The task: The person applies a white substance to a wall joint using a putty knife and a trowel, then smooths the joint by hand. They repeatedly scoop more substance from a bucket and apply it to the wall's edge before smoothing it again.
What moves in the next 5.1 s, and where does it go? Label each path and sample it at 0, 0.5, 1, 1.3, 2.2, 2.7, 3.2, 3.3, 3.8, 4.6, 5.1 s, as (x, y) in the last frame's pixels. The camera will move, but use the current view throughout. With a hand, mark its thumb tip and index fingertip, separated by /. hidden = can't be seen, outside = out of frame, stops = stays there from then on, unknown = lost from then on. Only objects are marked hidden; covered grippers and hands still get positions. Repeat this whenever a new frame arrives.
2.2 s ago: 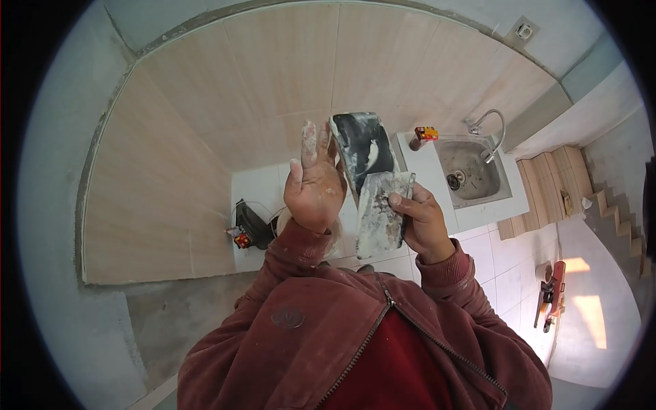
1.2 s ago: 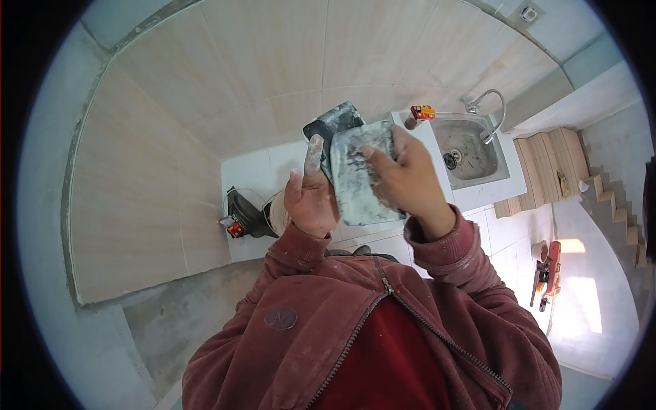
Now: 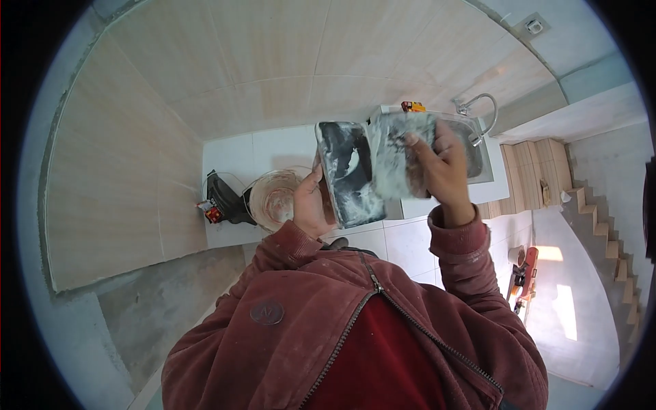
black rectangular trowel: (350, 174) (321, 157) (295, 157) (281, 132) (244, 215) (238, 238) (237, 235) (238, 234) (241, 229) (234, 238) (235, 227)
flat plaster-covered putty knife: (401, 155) (372, 151) (376, 194) (381, 177) outside outside outside outside outside outside outside
left hand: (323, 167)/(339, 148) (304, 152)/(311, 131) (283, 147)/(299, 126) (267, 142)/(245, 103) (236, 223)/(227, 201) (229, 242)/(219, 222) (230, 239)/(220, 220) (230, 238)/(221, 219) (234, 233)/(226, 213) (230, 242)/(221, 222) (230, 225)/(223, 203)
right hand: (409, 135)/(407, 124) (379, 134)/(372, 129) (385, 206)/(361, 195) (393, 149)/(389, 140) outside outside outside outside outside outside outside

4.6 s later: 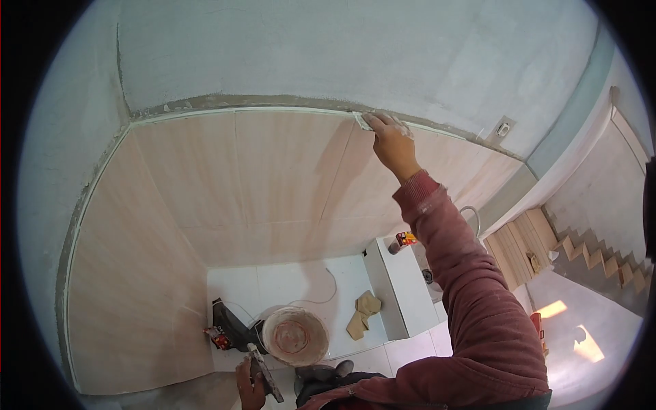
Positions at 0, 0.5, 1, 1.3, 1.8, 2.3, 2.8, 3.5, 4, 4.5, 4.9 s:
black rectangular trowel: (264, 373) (269, 366) (360, 310) (464, 295) (498, 341) (507, 363) (510, 371) (507, 360) (489, 342) (461, 334) (405, 350)
flat plaster-covered putty knife: (367, 121) (338, 155) (396, 316) (471, 325) (497, 366) (509, 377) (511, 384) (510, 374) (494, 358) (463, 359) (438, 369)
left hand: (260, 377)/(250, 359) (263, 364)/(255, 345) (347, 304)/(345, 283) (404, 227)/(393, 194) (385, 137)/(357, 111) (451, 151)/(430, 128) (472, 169)/(467, 140) (433, 153)/(441, 131) (282, 148)/(283, 110) (377, 328)/(375, 318) (391, 345)/(398, 341)
right hand: (376, 129)/(362, 117) (340, 158)/(333, 141) (403, 308)/(385, 303) (484, 310)/(470, 302) (507, 352)/(496, 345) (516, 373)/(505, 367) (515, 383)/(505, 378) (517, 370)/(506, 365) (503, 351)/(489, 346) (473, 347)/(463, 340) (451, 358)/(440, 357)

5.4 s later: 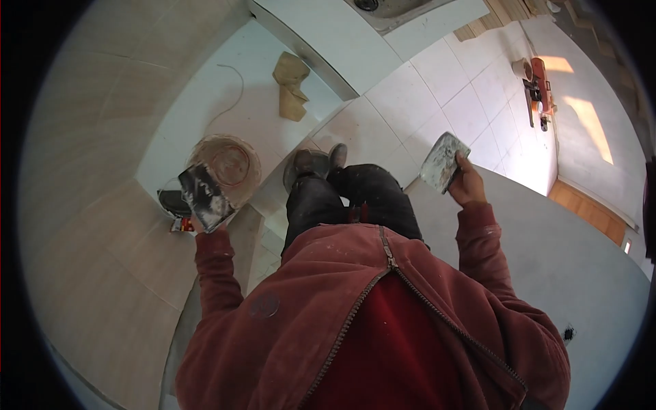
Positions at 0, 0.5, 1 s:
black rectangular trowel: (206, 197) (162, 262) (316, 169)
flat plaster-covered putty knife: (444, 162) (500, 158) (459, 153)
left hand: (207, 196)/(208, 185) (166, 252)/(147, 231) (311, 176)/(307, 162)
right hand: (460, 153)/(450, 148) (494, 143)/(493, 144) (464, 145)/(460, 144)

